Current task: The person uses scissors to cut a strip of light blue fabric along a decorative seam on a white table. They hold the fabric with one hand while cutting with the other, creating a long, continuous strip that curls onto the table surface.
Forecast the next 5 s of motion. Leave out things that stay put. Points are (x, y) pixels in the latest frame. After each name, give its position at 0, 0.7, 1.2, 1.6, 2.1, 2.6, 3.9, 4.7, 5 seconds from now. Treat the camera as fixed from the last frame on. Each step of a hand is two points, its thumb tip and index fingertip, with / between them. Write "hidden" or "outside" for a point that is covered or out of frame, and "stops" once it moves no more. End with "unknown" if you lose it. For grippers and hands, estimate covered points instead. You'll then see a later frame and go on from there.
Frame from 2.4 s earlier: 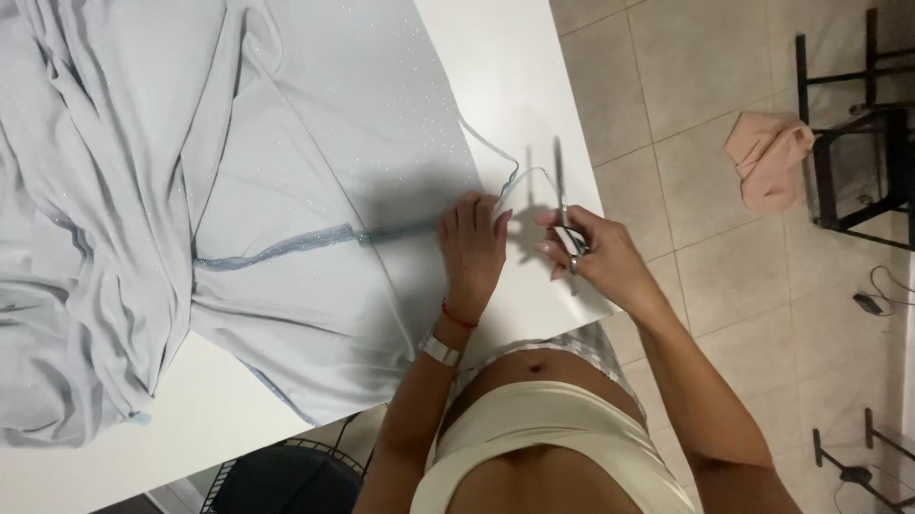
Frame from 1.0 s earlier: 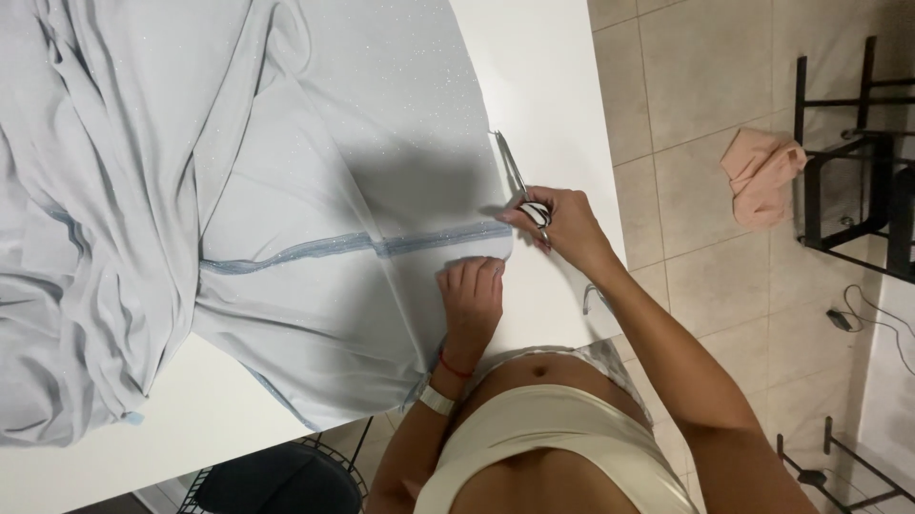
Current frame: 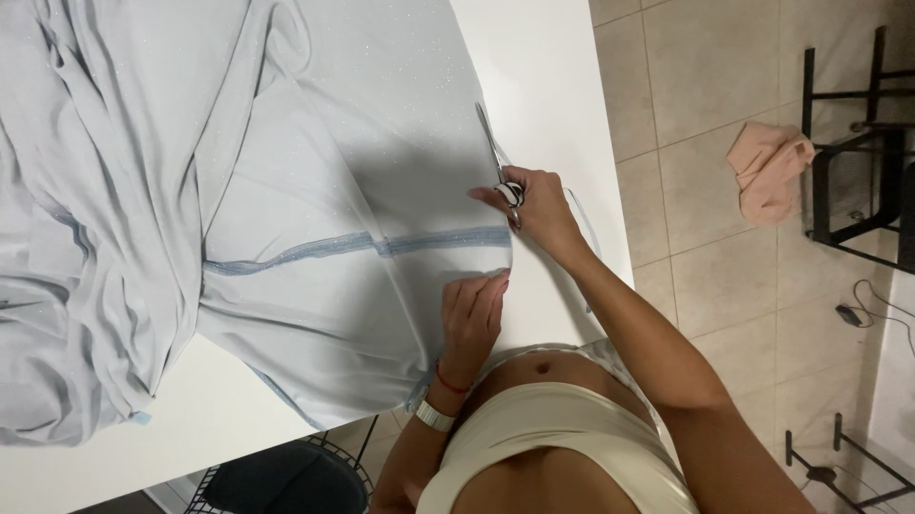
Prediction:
metal scissors: (502, 174) (505, 178) (499, 163) (501, 165) (503, 168) (496, 148) (495, 133) stops
right hand: (474, 194)/(497, 206) (478, 200)/(495, 207) (478, 185)/(500, 199) (477, 186)/(497, 199) (476, 189)/(496, 203) (472, 172)/(500, 188) (463, 156)/(497, 175) (466, 155)/(493, 170) (471, 158)/(494, 171)

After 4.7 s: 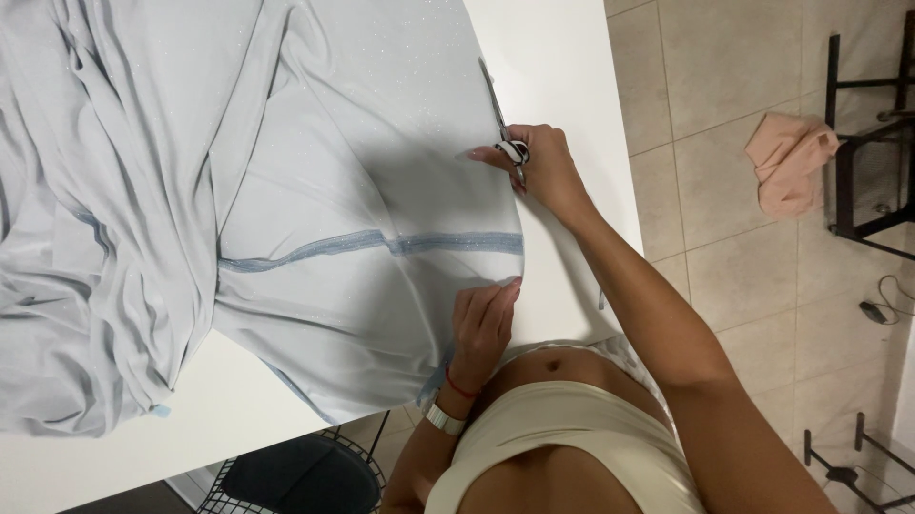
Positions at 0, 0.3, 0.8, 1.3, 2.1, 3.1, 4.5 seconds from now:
metal scissors: (505, 131) (506, 133) (500, 119) (502, 122) (497, 107) (492, 91) (496, 98)
right hand: (474, 152)/(502, 167) (479, 155)/(503, 168) (467, 144)/(506, 163) (468, 150)/(507, 164) (464, 135)/(503, 149) (451, 111)/(520, 122) (457, 119)/(503, 139)

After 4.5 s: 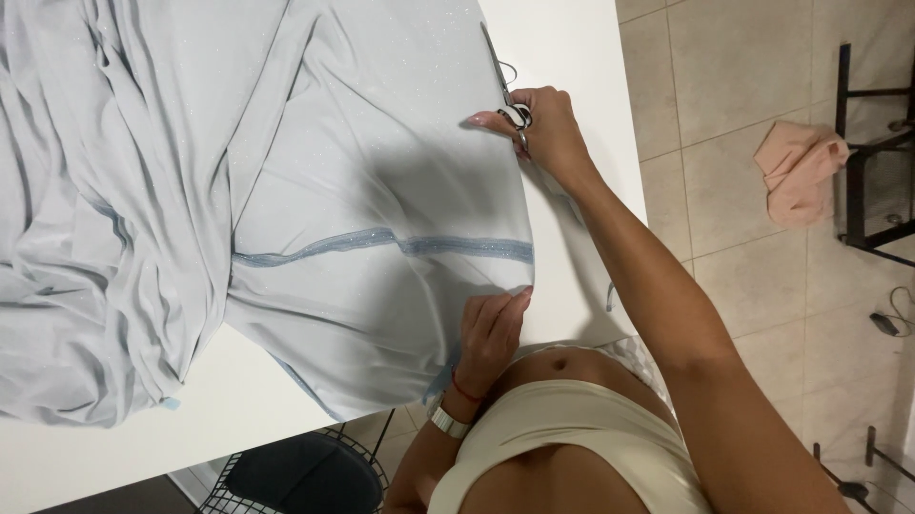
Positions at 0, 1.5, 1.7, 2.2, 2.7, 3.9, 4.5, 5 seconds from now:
metal scissors: (508, 97) (576, 162) (617, 212) (499, 294) (451, 438) (619, 248) (556, 187) (618, 270)
light blue fabric garment: (249, 196) (234, 198) (237, 197) (232, 197) (174, 241) (185, 240) (204, 230) (226, 224)
thin light blue fabric strip: (610, 296) (539, 173) (576, 209) (590, 218) (590, 218) (559, 228) (607, 237) (592, 251)
left hand: (525, 298)/(527, 294) (480, 292)/(477, 279) (461, 285)/(454, 265) (355, 312)/(326, 299) (269, 391)/(266, 387) (485, 317)/(474, 302) (480, 322)/(464, 293) (476, 304)/(483, 291)
right hand: (469, 118)/(514, 137) (536, 179)/(553, 189) (579, 224)/(597, 211) (493, 308)/(501, 305) (435, 473)/(455, 447) (567, 240)/(600, 253) (552, 210)/(563, 182) (589, 283)/(616, 268)

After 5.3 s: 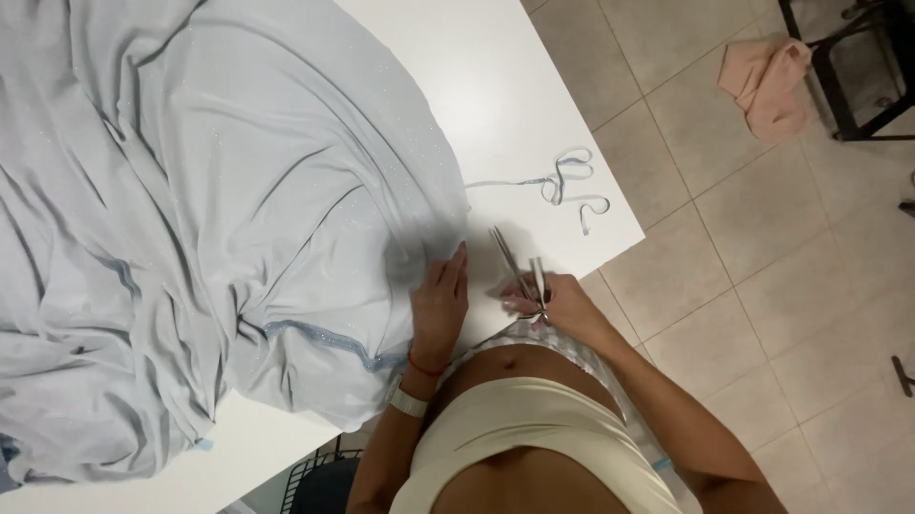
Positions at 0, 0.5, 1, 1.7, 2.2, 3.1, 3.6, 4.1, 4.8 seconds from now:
metal scissors: (528, 283) (523, 233) (506, 283) (495, 245) (492, 243) (494, 248) (488, 232) stops
left hand: (461, 266)/(466, 246) (468, 265)/(462, 246) (465, 278)/(468, 267) (478, 269)/(484, 263) (479, 277)/(486, 270) stops
right hand: (496, 307)/(508, 301) (527, 261)/(524, 226) (485, 306)/(494, 296) (482, 262)/(495, 263) (471, 256)/(492, 265) (472, 263)/(496, 271) (470, 254)/(498, 261) stops

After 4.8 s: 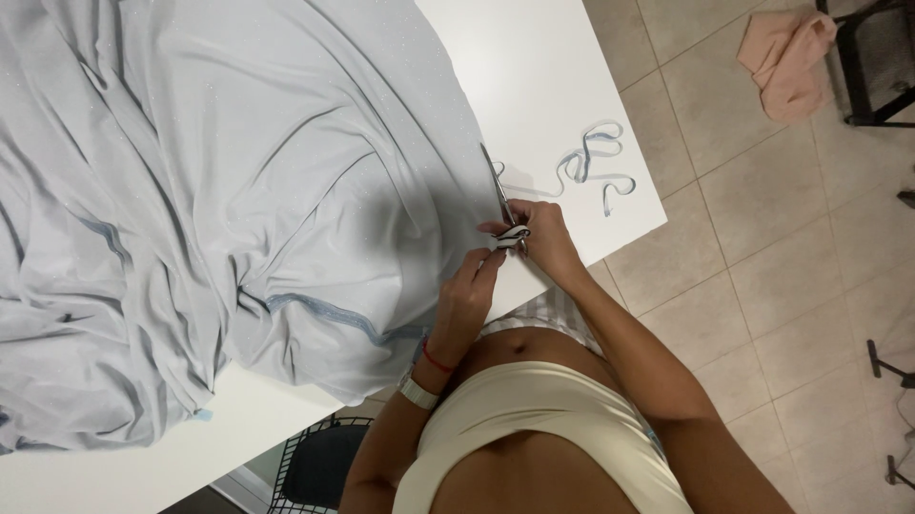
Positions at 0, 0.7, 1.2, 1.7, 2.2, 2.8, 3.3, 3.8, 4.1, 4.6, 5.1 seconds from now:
metal scissors: (505, 208) (499, 193) (501, 195) (494, 179) (500, 184) (494, 170) (487, 160) (490, 156) (488, 154) (487, 146) (495, 136)
light blue fabric garment: (234, 213) (235, 212) (235, 212) (233, 213) (232, 213) (229, 213) (227, 213) (227, 214) (225, 214) (223, 214) (216, 208)
left hand: (498, 258)/(504, 251) (500, 259)/(507, 248) (499, 259)/(507, 249) (502, 259)/(509, 249) (500, 261)/(507, 250) (500, 264)/(508, 252) (500, 267)/(509, 254) (500, 269)/(510, 253) (499, 268)/(508, 254) (501, 269)/(506, 255) (478, 219)/(479, 201)
right hand: (483, 233)/(509, 240) (480, 217)/(502, 224) (480, 220)/(503, 227) (469, 204)/(495, 214) (475, 208)/(502, 219) (469, 196)/(497, 203) (481, 186)/(496, 194) (466, 181)/(496, 188) (468, 180)/(496, 189) (473, 172)/(488, 180) (494, 160)/(500, 170)

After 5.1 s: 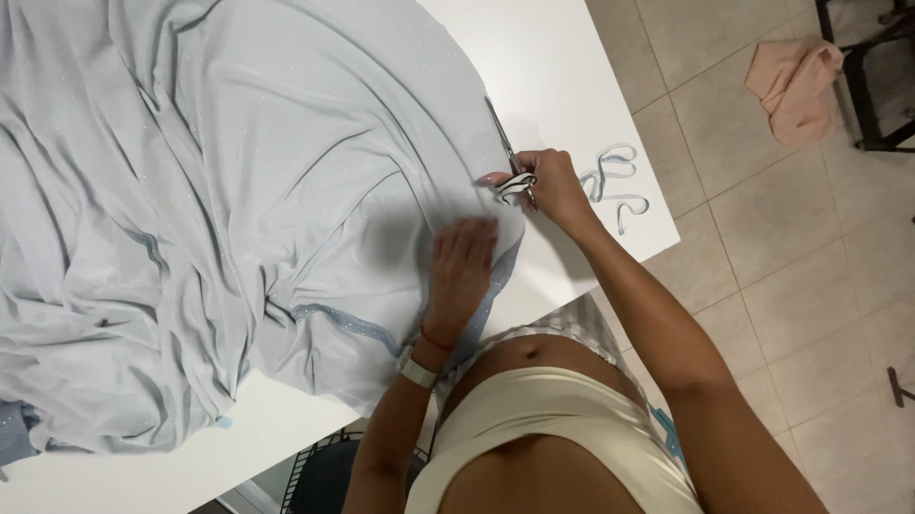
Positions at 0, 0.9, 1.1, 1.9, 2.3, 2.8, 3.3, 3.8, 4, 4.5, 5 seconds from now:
metal scissors: (512, 160) (518, 153) (514, 152) (510, 146) (510, 145) (509, 139) (506, 133) (502, 128) (498, 121) (508, 124) (499, 111)
left hand: (496, 238)/(497, 220) (499, 253)/(500, 246) (507, 253)/(510, 245) (514, 247)/(520, 227) (515, 247)/(522, 225) (517, 249)/(522, 230) (519, 250)/(522, 229) (519, 253)/(523, 233) stops
right hand: (511, 182)/(517, 192) (494, 178)/(510, 184) (491, 175)/(508, 181) (517, 177)/(518, 179) (490, 173)/(517, 179) (484, 163)/(519, 176) (488, 158)/(514, 167) (479, 153)/(512, 163) (478, 145)/(510, 154) (487, 149)/(512, 155) (478, 140)/(509, 145)

